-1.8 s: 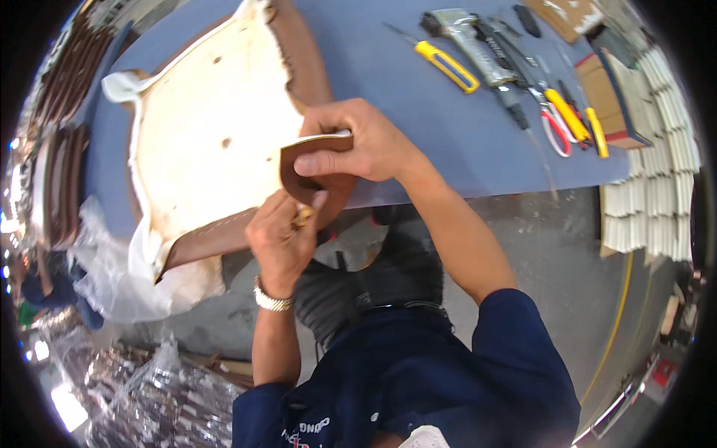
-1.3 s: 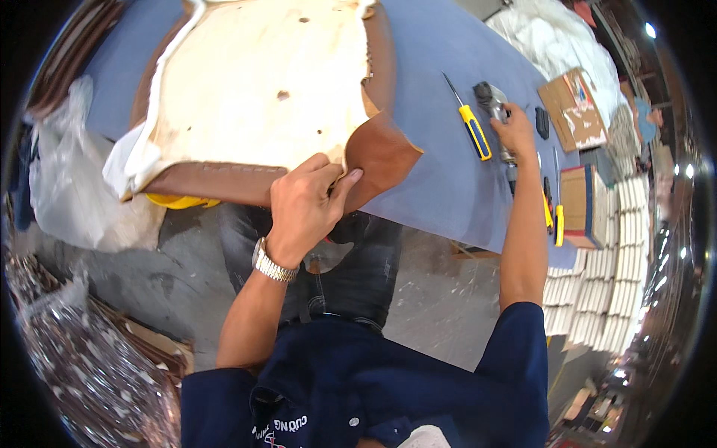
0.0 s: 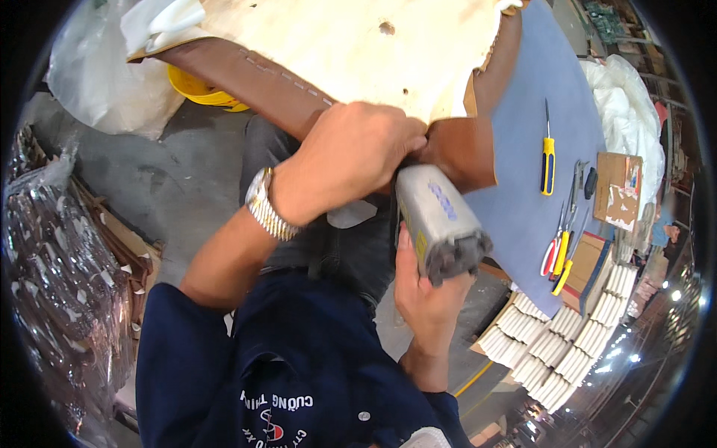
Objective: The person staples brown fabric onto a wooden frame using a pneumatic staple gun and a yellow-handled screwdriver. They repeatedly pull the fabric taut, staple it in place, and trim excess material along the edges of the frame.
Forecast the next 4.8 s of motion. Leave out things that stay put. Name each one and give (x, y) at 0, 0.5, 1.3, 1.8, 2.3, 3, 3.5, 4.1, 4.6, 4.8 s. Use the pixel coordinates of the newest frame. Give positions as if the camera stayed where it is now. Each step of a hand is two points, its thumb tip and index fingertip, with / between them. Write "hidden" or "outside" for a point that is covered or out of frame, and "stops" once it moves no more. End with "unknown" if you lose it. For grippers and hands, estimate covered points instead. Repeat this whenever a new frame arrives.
wooden seat frame with brown leather cover: (353, 39) (404, 19) (381, 19) (318, 11) (314, 1) (320, 9) outside outside outside outside
silver pneumatic staple gun: (437, 224) (400, 262) (367, 257) (361, 260) (433, 231) (411, 191) (411, 244) (466, 201) (430, 119) (419, 104)
left hand: (415, 144)/(410, 138) (308, 175)/(330, 116) (345, 213)/(385, 66) (343, 170)/(354, 131) (370, 125)/(360, 113) (368, 115)/(366, 100) (235, 104)/(232, 85) (341, 103)/(304, 73) (346, 71)/(331, 71) (348, 70)/(333, 70)
right hand: (389, 246)/(423, 214) (376, 279)/(386, 262) (359, 272)/(377, 238) (352, 275)/(370, 245) (396, 250)/(436, 214) (381, 217)/(402, 182) (385, 259)/(389, 241) (440, 210)/(449, 190) (409, 148)/(412, 129) (409, 138)/(415, 104)

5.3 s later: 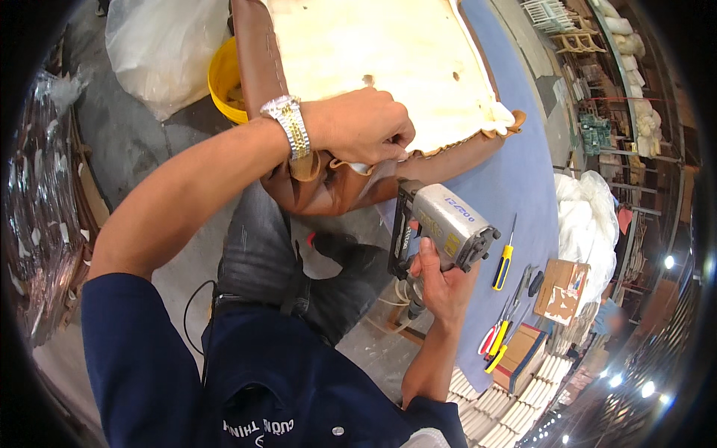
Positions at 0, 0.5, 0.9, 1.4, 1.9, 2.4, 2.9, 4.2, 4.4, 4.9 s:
wooden seat frame with brown leather cover: (373, 78) (371, 81) (370, 87) (388, 90) (392, 100) (383, 95) (376, 101) (391, 99) stops
silver pneumatic staple gun: (445, 230) (446, 231) (435, 215) (420, 283) (440, 272) (446, 241) (452, 251) (436, 268) (433, 277) (431, 253)
left hand: (401, 156)/(389, 149) (400, 158)/(386, 151) (402, 160)/(388, 151) (406, 185)/(392, 163) (402, 183)/(380, 173) (401, 183)/(379, 181) (403, 189)/(391, 185) (401, 220)/(374, 166) (392, 202)/(374, 182) (390, 188)/(374, 187)
right hand: (422, 239)/(432, 214) (413, 250)/(426, 232) (401, 235)/(414, 221) (402, 290)/(414, 270) (418, 281)/(429, 263) (420, 260)/(427, 240) (417, 278)/(433, 254) (414, 278)/(426, 256) (412, 286)/(426, 263) (401, 271)/(414, 253)

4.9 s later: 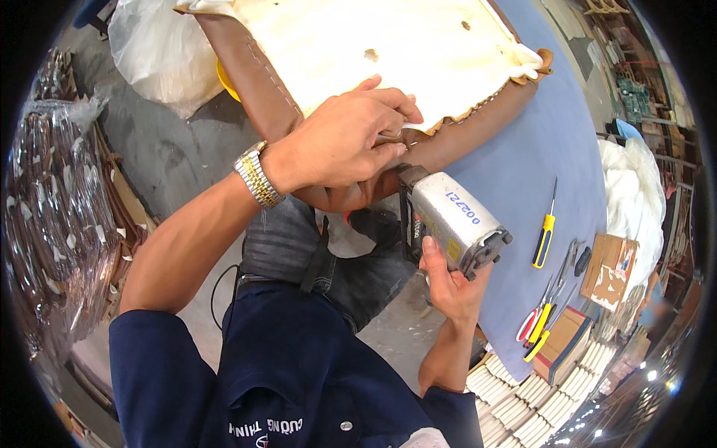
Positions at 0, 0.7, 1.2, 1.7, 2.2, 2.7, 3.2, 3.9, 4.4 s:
wooden seat frame with brown leather cover: (373, 52) (366, 51) (374, 59) (371, 52) (367, 60) (371, 52) (369, 55) (384, 57) (491, 138)
silver pneumatic staple gun: (453, 224) (460, 248) (449, 252) (443, 230) (433, 212) (446, 244) (442, 229) (426, 295) (380, 292)
left hand: (395, 151)/(375, 151) (402, 155)/(355, 119) (383, 173)/(362, 148) (389, 155)/(379, 141) (393, 154)/(382, 140) (393, 157)/(378, 137) (393, 155)/(385, 139) (382, 151)/(394, 96) (515, 176)/(536, 145)
right hand: (418, 245)/(433, 225) (433, 260)/(448, 230) (415, 266)/(438, 243) (403, 257)/(417, 235) (407, 233)/(420, 211) (418, 260)/(437, 233) (399, 257)/(414, 230) (412, 299)/(422, 279) (363, 305)/(369, 294)

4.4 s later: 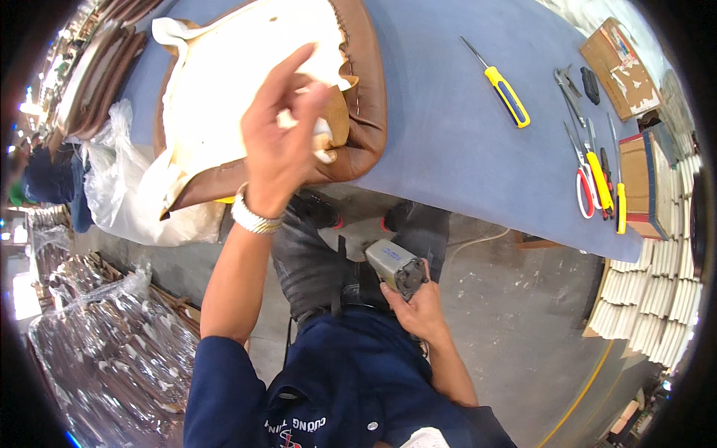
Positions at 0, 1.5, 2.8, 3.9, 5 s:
wooden seat frame with brown leather cover: (263, 95) (271, 98) (272, 100) (261, 115) (251, 115)
silver pneumatic staple gun: (394, 267) (421, 202) (419, 183) (404, 201) (408, 222)
left hand: (321, 86)/(311, 50) (368, 146)/(356, 139) (363, 141)/(354, 137) (344, 156)/(340, 155) (344, 161)/(334, 158)
right hand: (383, 288)/(389, 275) (390, 225)/(407, 187) (382, 206)/(399, 184) (368, 226)/(382, 201) (381, 244)/(391, 213)

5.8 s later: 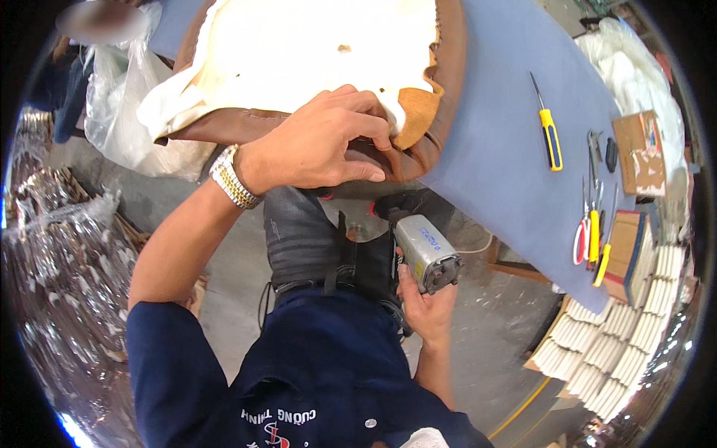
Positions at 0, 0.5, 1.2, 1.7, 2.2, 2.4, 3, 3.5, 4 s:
wooden seat frame with brown leather cover: (314, 54) (329, 46) (320, 56) (321, 66) (324, 47) (316, 42) (329, 37) (321, 22) (325, 21)
silver pneumatic staple gun: (426, 253) (450, 243) (437, 198) (432, 192) (471, 219) (573, 235) (587, 196) stops
yellow and blue handled screwdriver: (548, 128) (548, 128) (548, 128) (548, 128) (548, 128) (548, 128) (547, 120) (464, 203) (452, 171)
left hand: (379, 167)/(382, 147) (413, 142)/(404, 128) (420, 142)/(408, 130) (419, 145)/(412, 133) (413, 130)/(408, 121) (413, 127)/(395, 110) (378, 126)/(369, 125) (381, 92)/(376, 87) (381, 91)/(378, 87)
right hand: (397, 270)/(408, 257) (405, 259)/(431, 239) (418, 230)/(437, 202) (418, 234)/(440, 203) (462, 229)/(478, 210) (559, 228)/(577, 223) (544, 131)/(552, 123) (461, 241)/(470, 199) (462, 224)/(444, 181)

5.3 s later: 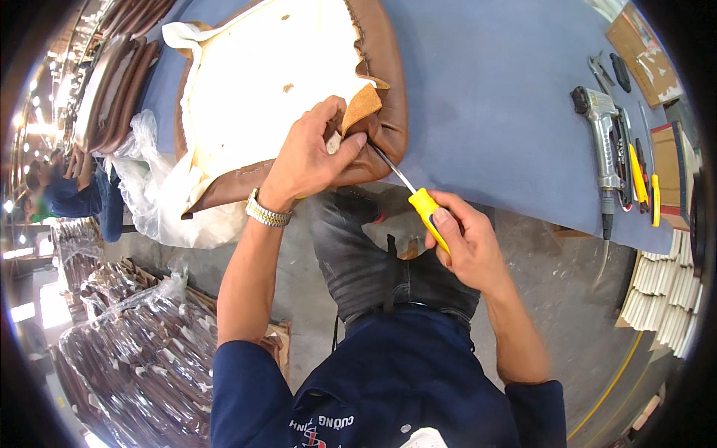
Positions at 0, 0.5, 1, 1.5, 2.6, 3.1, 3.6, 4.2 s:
wooden seat frame with brown leather cover: (278, 90) (275, 86) (281, 81) (325, 73) (277, 84) (288, 83) (292, 78) (280, 85)
silver pneumatic staple gun: (603, 132) (603, 132) (603, 132) (603, 132) (636, 122) (472, 202) (463, 191) (456, 187)
yellow and blue handled screwdriver: (421, 202) (427, 229) (470, 243) (647, 152) (618, 125) stops
left hand: (361, 140)/(345, 121) (365, 114)/(359, 122) (377, 164)/(349, 141) (450, 190)/(409, 184) (364, 130)/(359, 120) (370, 132)/(366, 127) (365, 127)/(363, 125) (355, 131)/(351, 126)
right hand: (433, 213)/(420, 197) (434, 242)/(422, 215) (474, 257)/(464, 231) (643, 170)/(652, 149) (617, 142)/(623, 124) (407, 233)/(422, 196) (392, 210)/(407, 182) (401, 221)/(402, 197)

